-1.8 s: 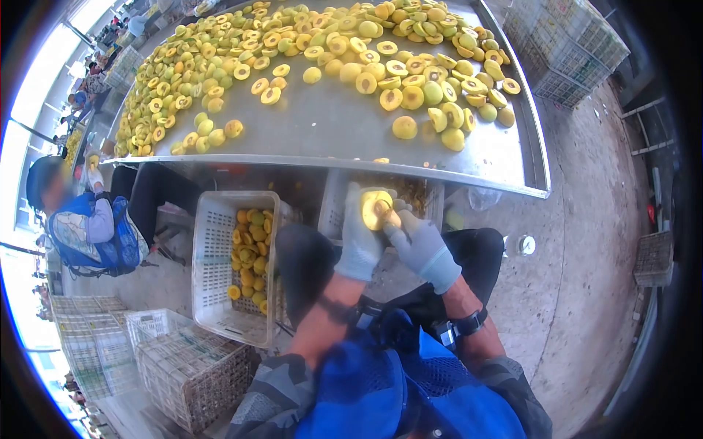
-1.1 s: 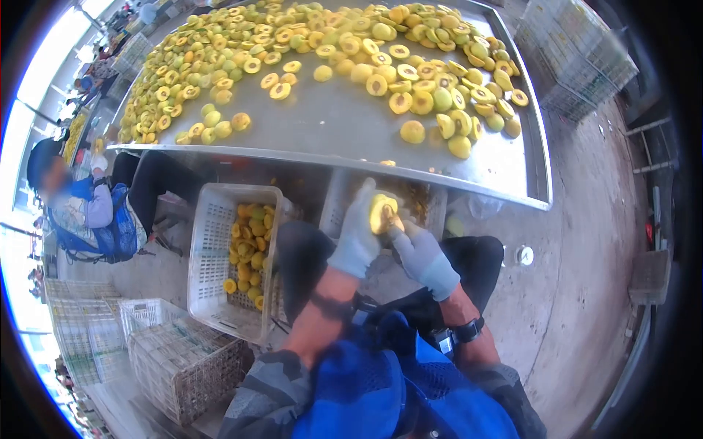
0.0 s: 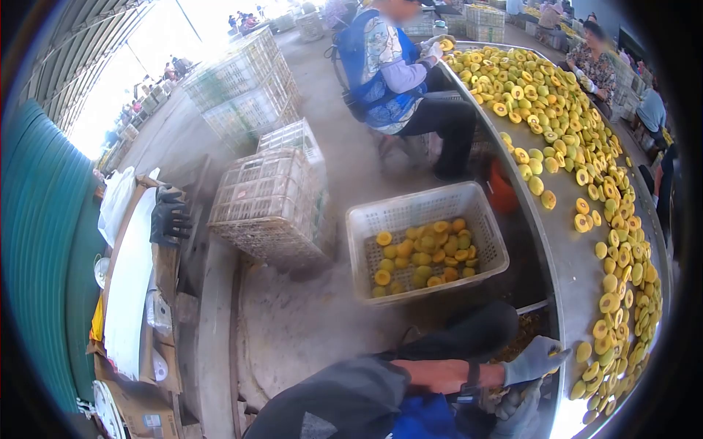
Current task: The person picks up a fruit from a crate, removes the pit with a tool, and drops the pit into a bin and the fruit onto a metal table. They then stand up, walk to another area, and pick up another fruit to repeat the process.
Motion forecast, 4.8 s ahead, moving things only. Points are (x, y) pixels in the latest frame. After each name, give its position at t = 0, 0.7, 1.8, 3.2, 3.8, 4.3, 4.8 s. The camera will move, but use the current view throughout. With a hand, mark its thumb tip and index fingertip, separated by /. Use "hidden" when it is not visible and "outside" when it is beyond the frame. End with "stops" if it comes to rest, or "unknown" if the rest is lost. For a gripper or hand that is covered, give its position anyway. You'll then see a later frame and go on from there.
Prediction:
pitting knife with wooden handle: hidden hidden (534, 394) (565, 389) (553, 396) (551, 392) (544, 387)
yellow peach half: (583, 351) (583, 351) (583, 351) (572, 357) (561, 364) (552, 375) (550, 375)
left hand: (569, 351)/(555, 365) (571, 348)/(557, 366) (478, 237)/(475, 226) (584, 341)/(587, 353) (580, 338)/(576, 363) (571, 358)/(569, 370) (579, 355)/(562, 378)
right hand: (539, 393)/(524, 378) (545, 373)/(535, 370) (545, 391)/(532, 389) (564, 393)/(548, 394) (550, 399)/(540, 398) (545, 395)/(547, 398) (539, 394)/(541, 394)

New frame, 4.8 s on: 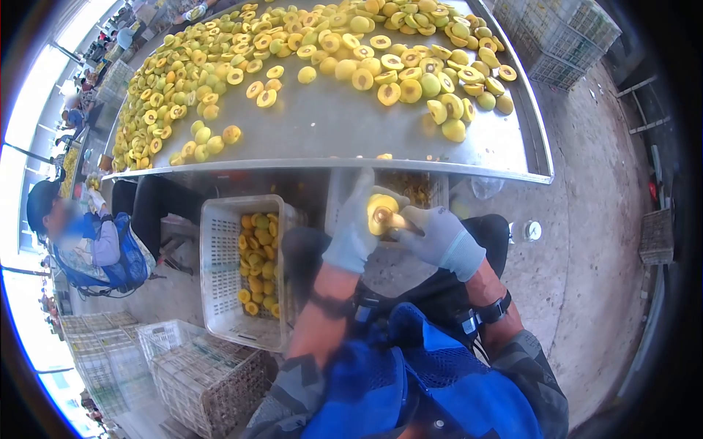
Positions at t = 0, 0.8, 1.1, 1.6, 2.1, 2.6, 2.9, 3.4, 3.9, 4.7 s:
pitting knife with wooden handle: (395, 221) (399, 214) (400, 218) (404, 217) (402, 218) (408, 220) (410, 221) (413, 240) (417, 237) (423, 218)
yellow peach half: (380, 213) (386, 200) (387, 201) (396, 196) (395, 198) (408, 201) (401, 199) (414, 216) (417, 211) (389, 201)
left hand: (367, 171)/(397, 191) (352, 187)/(382, 179) (356, 183)/(388, 184) (373, 172)/(396, 181) (374, 178)/(398, 183) (394, 177)/(409, 188) (381, 183)/(405, 182) (416, 192)/(426, 214) (416, 178)/(430, 209) (383, 172)/(392, 192)
right hand: (400, 232)/(405, 224) (397, 224)/(401, 224) (396, 226)/(395, 239) (401, 221)/(392, 240) (400, 220)/(397, 244) (410, 219)/(412, 252) (413, 215)/(416, 249) (420, 226)/(423, 259) (421, 225)/(425, 254) (420, 226)/(424, 222)

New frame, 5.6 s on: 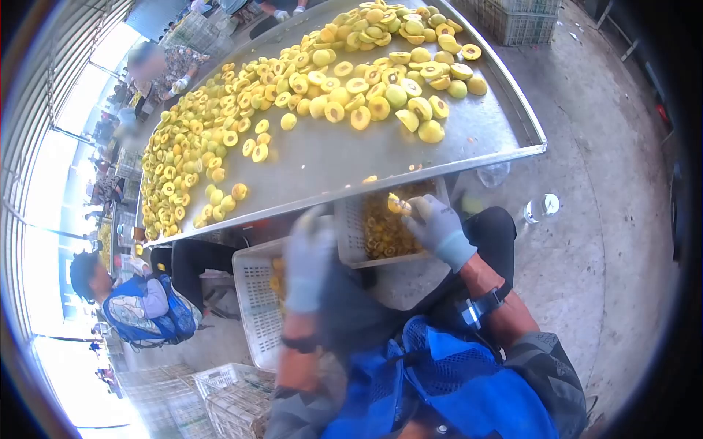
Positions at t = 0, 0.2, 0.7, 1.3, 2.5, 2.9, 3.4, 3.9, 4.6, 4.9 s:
pitting knife with wooden handle: (406, 207) (412, 210) (435, 185) (440, 185) (410, 210) (412, 217) (392, 235) (395, 238) (391, 242) (390, 243)
yellow peach half: (408, 120) (408, 120) (408, 120) (393, 139) (384, 215) (380, 216) (375, 225) stops
left hand: (329, 227)/(320, 211) (409, 212)/(396, 192) (408, 173)/(399, 150) (399, 144)/(388, 125) (380, 232)/(380, 192) (379, 241)/(370, 198) (348, 220)/(365, 202) (353, 216)/(379, 203) (352, 216)/(378, 211) (353, 217)/(377, 214)
right hand: (407, 219)/(411, 209) (415, 221)/(417, 211) (436, 192)/(436, 181) (438, 191)/(433, 189) (405, 221)/(404, 218) (408, 226)/(410, 231) (389, 242)/(393, 252) (389, 244)/(394, 256) (383, 253)/(390, 253) (382, 252)/(386, 259)

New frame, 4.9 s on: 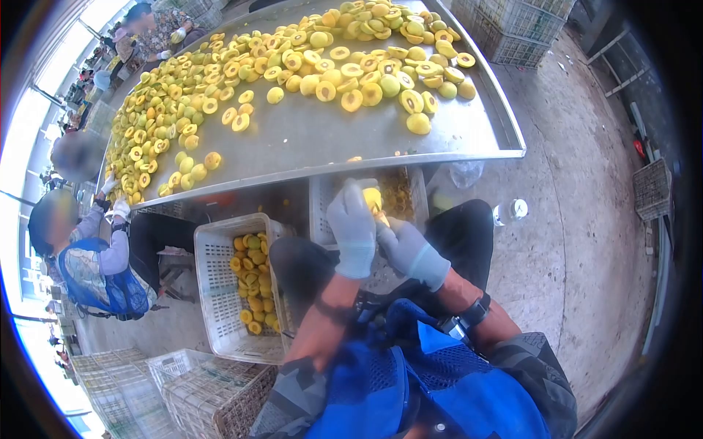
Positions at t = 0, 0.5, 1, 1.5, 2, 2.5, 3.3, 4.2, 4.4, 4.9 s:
pitting knife with wooden handle: (381, 218) (380, 212) (384, 214) (372, 222) (374, 224) (373, 228) (375, 223) (374, 236) stops
yellow peach half: (371, 200) (356, 202) (359, 210) (355, 216) (359, 218) (359, 220) (366, 213) (369, 219) (372, 225) (373, 219)
left hand: (350, 186)/(372, 187) (343, 182)/(355, 180) (343, 199)/(357, 189) (327, 198)/(360, 196) (335, 197)/(366, 199) (339, 201)/(362, 205) (359, 196)/(367, 197) (349, 190)/(382, 202) (356, 194)/(385, 214) (347, 185)/(382, 203)
right hand: (375, 225)/(374, 235) (377, 216)/(376, 224) (381, 222)/(386, 225) (370, 229)/(373, 228) (371, 229)/(375, 230) (368, 233)/(376, 240) (373, 227)/(379, 240) (378, 228)/(380, 258) (376, 237)/(380, 266) (375, 238)/(375, 253)

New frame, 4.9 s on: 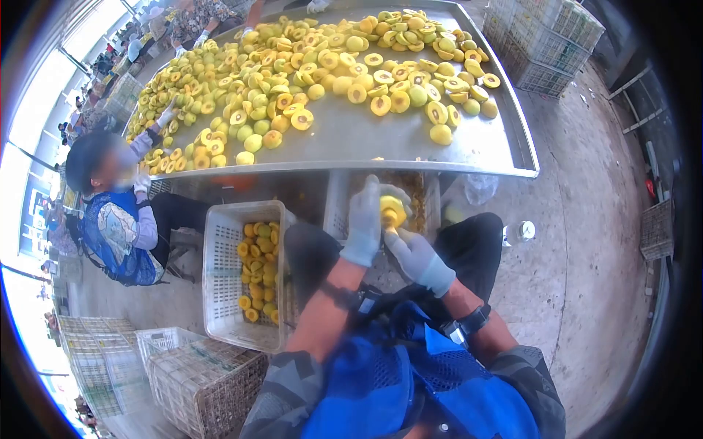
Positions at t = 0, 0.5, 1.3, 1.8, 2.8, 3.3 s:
pitting knife with wooden handle: (390, 227) (409, 206) (392, 208) (385, 188) (407, 183) (395, 196)
yellow peach half: (391, 212) (269, 191) hidden hidden hidden hidden
yellow peach half: hidden hidden hidden (319, 152) (392, 194) (380, 187)
left hand: (371, 177)/(401, 199) (254, 176)/(266, 180) (257, 156)/(248, 154) (312, 142)/(323, 136) (381, 183)/(394, 172) (362, 169)/(382, 164)
right hand: (391, 230)/(389, 246) (409, 205)/(402, 226) (390, 212)/(392, 220) (384, 192)/(381, 204) (403, 189)/(407, 185) (389, 200)/(388, 206)

